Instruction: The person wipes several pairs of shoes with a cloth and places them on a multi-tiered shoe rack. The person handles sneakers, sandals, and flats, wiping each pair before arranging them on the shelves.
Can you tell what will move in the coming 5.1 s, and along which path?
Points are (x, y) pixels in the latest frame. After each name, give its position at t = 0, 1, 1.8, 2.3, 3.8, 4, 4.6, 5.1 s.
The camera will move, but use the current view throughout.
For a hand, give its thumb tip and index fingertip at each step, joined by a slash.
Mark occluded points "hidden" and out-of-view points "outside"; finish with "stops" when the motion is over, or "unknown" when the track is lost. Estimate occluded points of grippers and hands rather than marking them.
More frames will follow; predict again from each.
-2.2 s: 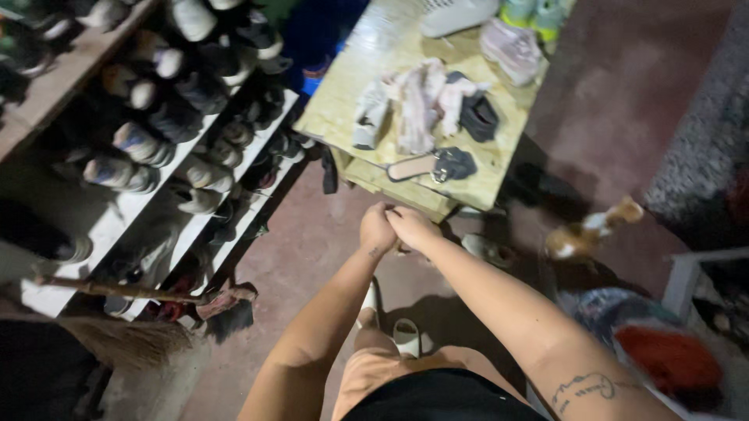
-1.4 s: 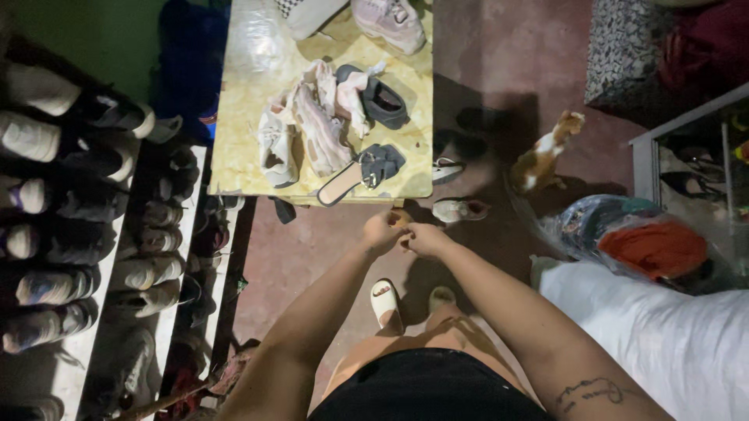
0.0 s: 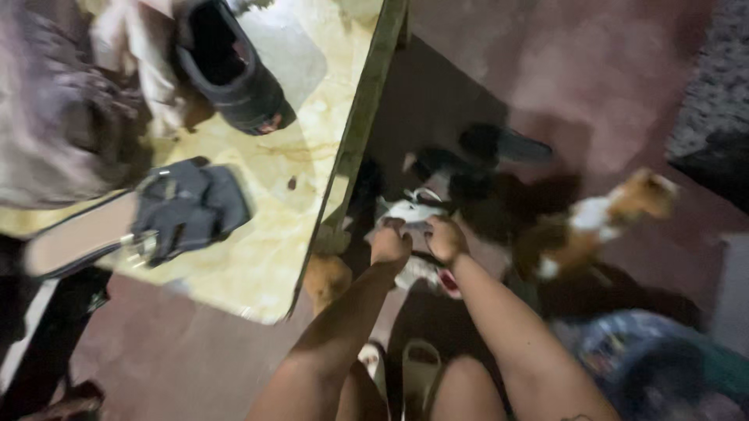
white and grey sneaker: (412, 214) (432, 208) (275, 82) hidden hidden hidden hidden hidden
pale pink cloth: (138, 53) (138, 53) (138, 53) (138, 53) (142, 53) (138, 54) outside outside
glossy black strap shoe: (366, 185) (383, 193) (227, 128) (210, 193) (203, 234) stops
left hand: (407, 234)/(403, 219) (391, 221)/(382, 216) (286, 260)/(257, 217) (246, 252)/(225, 209) outside outside outside outside
right hand: (428, 234)/(425, 222) (443, 240)/(455, 228) (406, 232)/(446, 206) (279, 197)/(276, 132) (163, 62)/(164, 48) (154, 47)/(155, 35) outside outside

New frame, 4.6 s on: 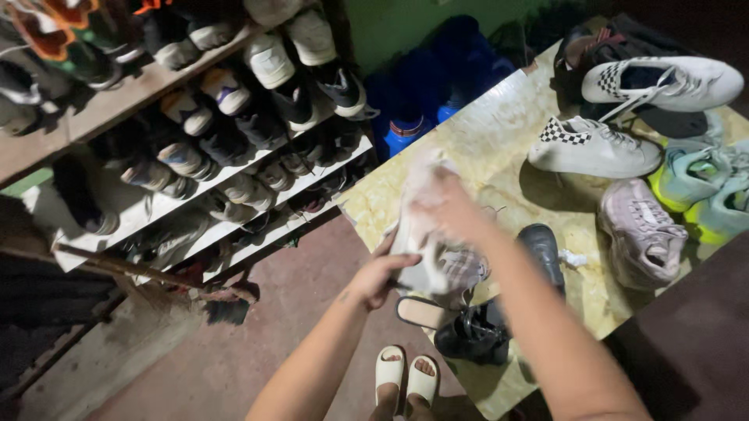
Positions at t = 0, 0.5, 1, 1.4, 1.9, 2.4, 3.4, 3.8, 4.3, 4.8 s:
white and grey sneaker: (421, 240) (415, 252) (412, 262) (378, 193) (369, 208) (382, 233) (297, 168) (378, 194) (456, 263) (452, 260)
pale pink cloth: (428, 187) (453, 162) (420, 168) (305, 246) (409, 171) (427, 229) (422, 224) (525, 204) (494, 258) (491, 255)
left hand: (414, 257)/(405, 226) (403, 273)/(402, 238) (392, 278)/(400, 244) (361, 225)/(379, 221) (331, 235)/(373, 230) (330, 258)/(371, 258) (258, 187)/(308, 168) (342, 210)/(384, 213) (431, 263)/(445, 270) (433, 246)/(417, 250)
right hand: (425, 206)/(422, 190) (464, 159)/(469, 153) (441, 170)/(441, 164) (353, 234)/(357, 224) (408, 181)/(399, 174) (426, 165)/(408, 175) (434, 168)/(437, 161) (482, 198)/(486, 189) (458, 278)/(479, 247) (440, 275)/(476, 258)

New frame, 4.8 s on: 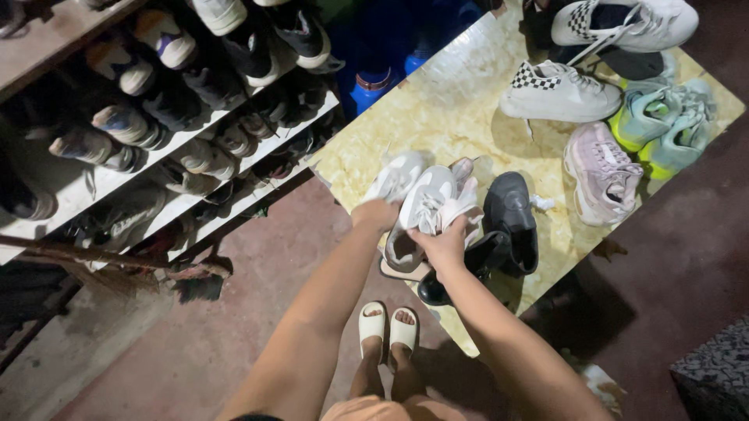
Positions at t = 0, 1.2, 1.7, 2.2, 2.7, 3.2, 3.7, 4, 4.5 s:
white and grey sneaker: (421, 216) (395, 200) (430, 191) (430, 198) (434, 193) (432, 189) (418, 249) (399, 263) (381, 256)
white and grey sneaker: (394, 184) (370, 211) (395, 211) (390, 207) (393, 187) (390, 180) (349, 249) (309, 277) (274, 284)
pale pink cloth: (461, 208) (470, 216) (476, 212) (476, 208) (478, 211) (473, 205) (333, 185) (418, 131) (353, 123)
left hand: (400, 204)/(384, 210) (382, 223)/(381, 229) (422, 227)/(419, 217) (388, 246)/(383, 241) (416, 226)/(401, 223) (405, 221)/(404, 214) (369, 269)/(371, 260) (341, 281)/(339, 272) (324, 275)/(325, 266)
right hand: (409, 233)/(446, 213) (481, 201)/(471, 197) (426, 223)/(452, 206) (440, 226)/(459, 213) (442, 227)/(456, 218) (437, 224)/(447, 218) (375, 193)/(373, 187) (388, 149)/(380, 140) (355, 163)/(351, 152)

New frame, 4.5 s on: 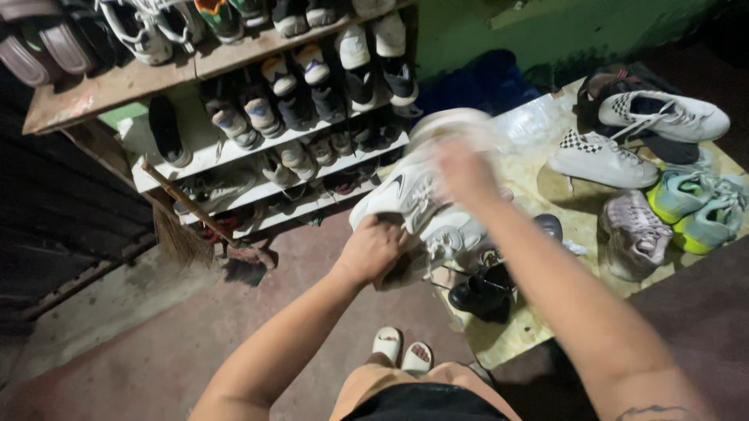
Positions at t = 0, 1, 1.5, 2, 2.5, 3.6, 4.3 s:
white and grey sneaker: (445, 242) (392, 194) (361, 184) (374, 182) (372, 188) (357, 172) (360, 178)
white and grey sneaker: (398, 201) (354, 180) (338, 198) (313, 162) (320, 171) (305, 170) (301, 162)
pale pink cloth: (454, 131) (440, 149) (421, 170) (514, 179) (470, 206) stops
left hand: (397, 248)/(398, 241) (368, 216)/(359, 215) (345, 202)/(350, 200) (350, 218)/(340, 219) (346, 217)/(340, 217) (335, 209)/(330, 209) (334, 208)/(327, 207)
right hand: (439, 169)/(438, 162) (414, 182)/(406, 168) (446, 166)/(432, 164) (499, 174)/(501, 158) (384, 204)/(402, 149) (356, 216)/(356, 215) (391, 190)/(385, 185)

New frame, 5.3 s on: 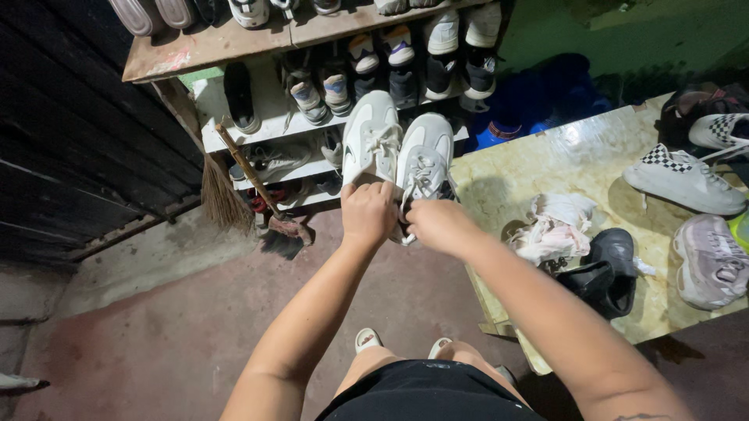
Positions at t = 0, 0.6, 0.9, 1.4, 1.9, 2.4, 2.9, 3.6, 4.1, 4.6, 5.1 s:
white and grey sneaker: (425, 170) (427, 216) (431, 207) (434, 191) (422, 206) (398, 178) (382, 176) (274, 80) (249, 30) (261, 41) (266, 34)
white and grey sneaker: (372, 143) (384, 156) (389, 160) (387, 149) (388, 154) (351, 149) (338, 143) (215, 77) (196, 18) (206, 38) (213, 37)
left hand: (390, 198)/(388, 196) (396, 212)/(394, 211) (395, 216)/(395, 214) (389, 213)/(388, 205) (382, 221)/(383, 212) (357, 207)/(356, 203) (346, 199)/(343, 195) (243, 104)/(240, 109) (211, 56)/(206, 54) (186, 60)/(163, 51) (196, 79)/(190, 57)
right hand: (411, 229)/(411, 224) (415, 148)/(411, 145) (433, 113)/(431, 115) (382, 189)/(377, 186) (355, 183)/(344, 161) (350, 187)/(348, 183) (337, 183)/(323, 178) (279, 126)/(299, 89) (246, 76)/(267, 37) (253, 63)/(270, 65) (265, 71)/(264, 68)

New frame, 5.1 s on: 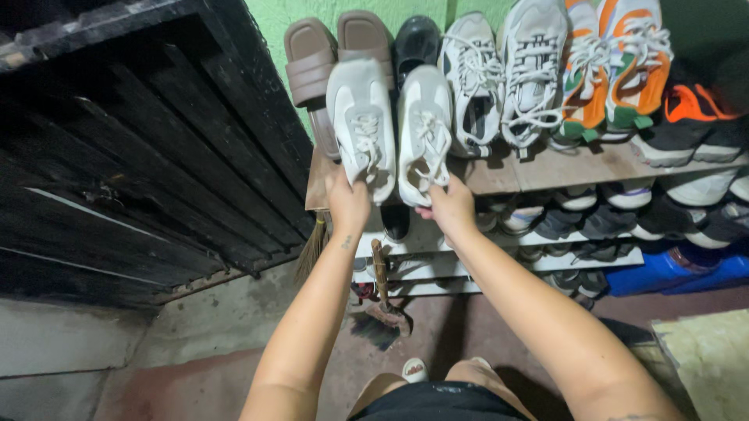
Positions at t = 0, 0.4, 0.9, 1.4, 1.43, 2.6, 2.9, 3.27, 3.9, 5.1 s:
white and grey sneaker: (424, 132) (412, 110) (413, 108) (403, 100) (402, 100) (413, 84) (423, 81) (421, 98) (421, 98) hidden
white and grey sneaker: (362, 126) (362, 119) (362, 115) (353, 106) (351, 106) (364, 99) (374, 99) (372, 109) (372, 109) hidden
left hand: (356, 184)/(352, 160) (360, 170)/(356, 153) (361, 167)/(357, 151) (398, 153)/(381, 161) (399, 153)/(380, 162) (379, 158)/(369, 151) (379, 176)/(368, 165) (409, 198)/(399, 180) (714, 387)/(733, 381) outside
right hand: (430, 180)/(426, 173) (429, 157)/(430, 141) (427, 153)/(427, 144) (403, 160)/(411, 155) (405, 162)/(411, 155) (400, 135)/(409, 128) (387, 139)/(409, 135) (420, 173)/(424, 163) (724, 378)/(719, 362) outside

